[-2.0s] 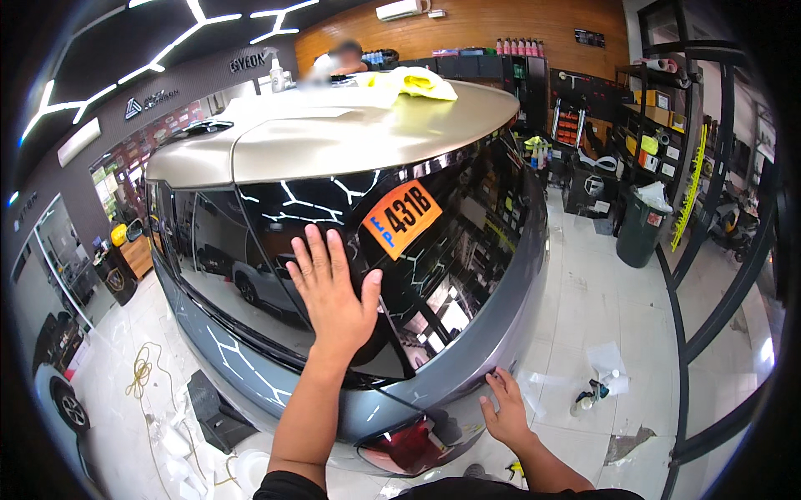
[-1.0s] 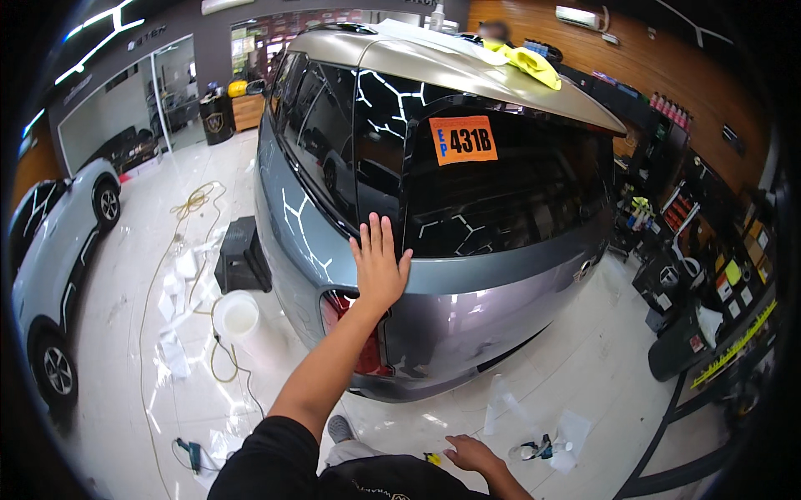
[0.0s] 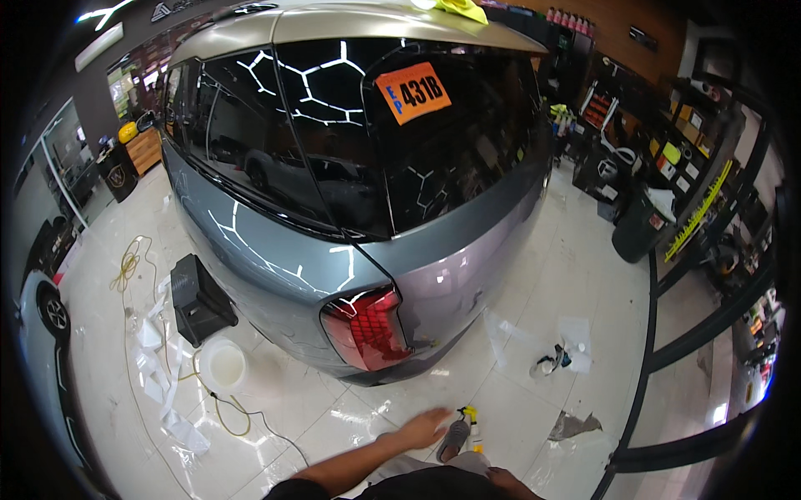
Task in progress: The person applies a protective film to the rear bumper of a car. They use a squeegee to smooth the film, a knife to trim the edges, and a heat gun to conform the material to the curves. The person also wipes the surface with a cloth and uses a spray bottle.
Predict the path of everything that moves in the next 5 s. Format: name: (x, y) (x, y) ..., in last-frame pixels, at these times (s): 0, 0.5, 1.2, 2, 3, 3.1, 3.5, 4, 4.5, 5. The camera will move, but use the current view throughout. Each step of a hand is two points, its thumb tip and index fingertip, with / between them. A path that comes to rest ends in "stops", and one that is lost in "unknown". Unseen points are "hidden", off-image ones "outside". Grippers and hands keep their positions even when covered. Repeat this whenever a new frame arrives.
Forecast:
left hand: (437, 428)/(438, 412) (376, 465)/(364, 461) (446, 452)/(432, 452) (409, 465)/(412, 463) (431, 448)/(433, 447) (447, 445)/(448, 444) (492, 414)/(491, 415) (509, 375)/(502, 374) (520, 293)/(515, 297) (533, 274)/(530, 277)
right hand: (487, 472)/(487, 473) (505, 463)/(506, 460) (548, 462)/(546, 462) outside (540, 488)/(546, 477) (551, 477)/(554, 468) (601, 429)/(593, 432) (594, 426)/(589, 424) (639, 302)/(638, 301) (627, 267)/(625, 268)

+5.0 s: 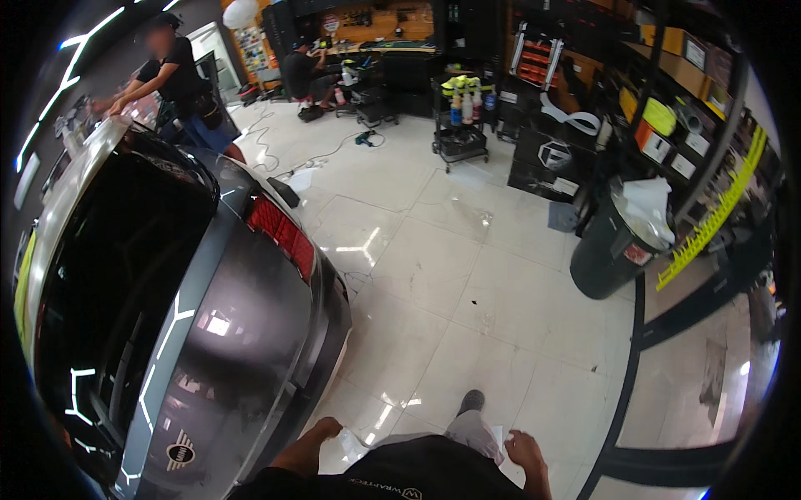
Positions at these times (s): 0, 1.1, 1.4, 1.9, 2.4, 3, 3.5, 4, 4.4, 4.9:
left hand: (343, 432)/(344, 430) (350, 257)/(351, 261) (362, 256)/(364, 263) (353, 208)/(356, 213) (303, 140)/(303, 142) (286, 137)/(287, 141) (258, 119)/(259, 121) (239, 122)/(239, 124) (228, 113)/(228, 115) (228, 118)/(228, 120)
right hand: (507, 441)/(511, 431) (435, 12)/outside (401, 6)/outside (419, 149)/(421, 151) (387, 125)/(389, 126) (322, 103)/(324, 104) (284, 87)/(286, 89) (281, 97)/(283, 98) (270, 97)/(272, 97) (248, 92)/(250, 93)

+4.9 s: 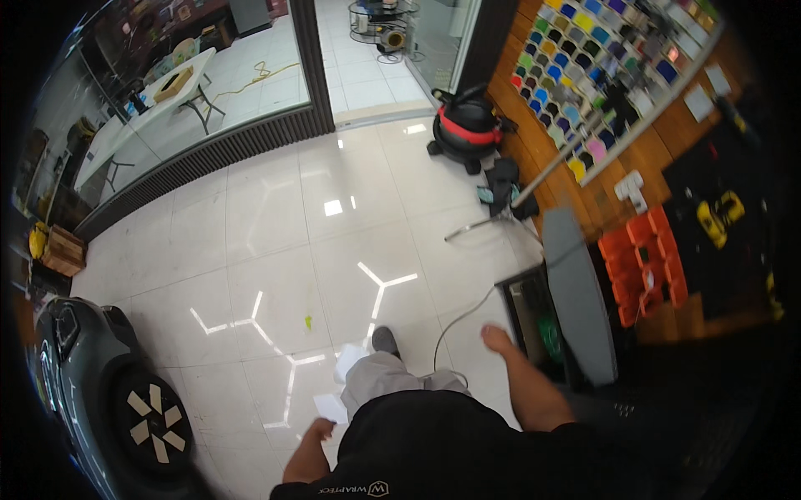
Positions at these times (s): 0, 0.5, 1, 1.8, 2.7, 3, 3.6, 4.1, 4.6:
left hand: (334, 428)/(332, 424) (315, 197)/(315, 203) (316, 209)/(315, 214) (332, 64)/(324, 74) (304, 51)/(303, 57) (330, 45)/(331, 51) (402, 61)/(403, 62) (390, 67)/(392, 70) (413, 102)/(415, 104)
right hand: (476, 333)/(480, 335) (481, 261)/(483, 263) (401, 77)/(403, 79) (408, 46)/(411, 50) (323, 34)/(326, 36) (326, 28)/(328, 31) (332, 54)/(331, 58) (340, 82)/(338, 86) (348, 124)/(348, 130)

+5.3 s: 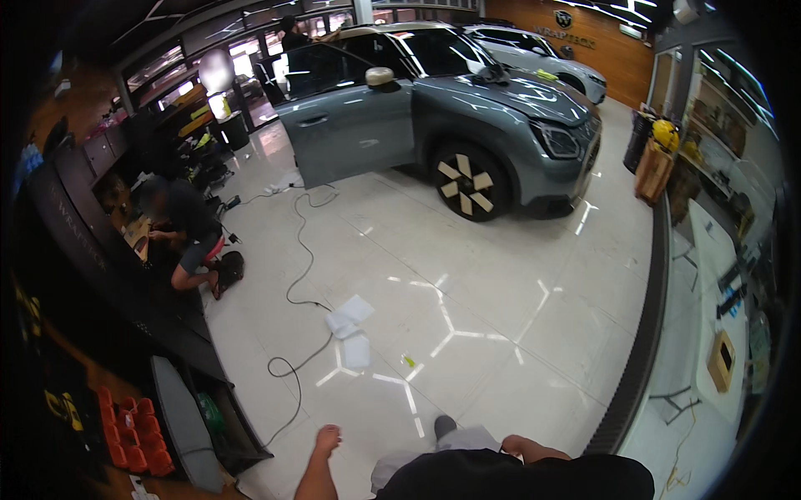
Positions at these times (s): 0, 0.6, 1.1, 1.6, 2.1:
left hand: (336, 429)/(338, 429) (324, 375)/(323, 383) (297, 286)/(299, 292) (280, 270)/(282, 276) (230, 212)/(232, 216)
right hand: (504, 453)/(503, 453) (431, 297)/(434, 298) (398, 240)/(395, 241) (284, 189)/(287, 190) (266, 156)/(269, 158)

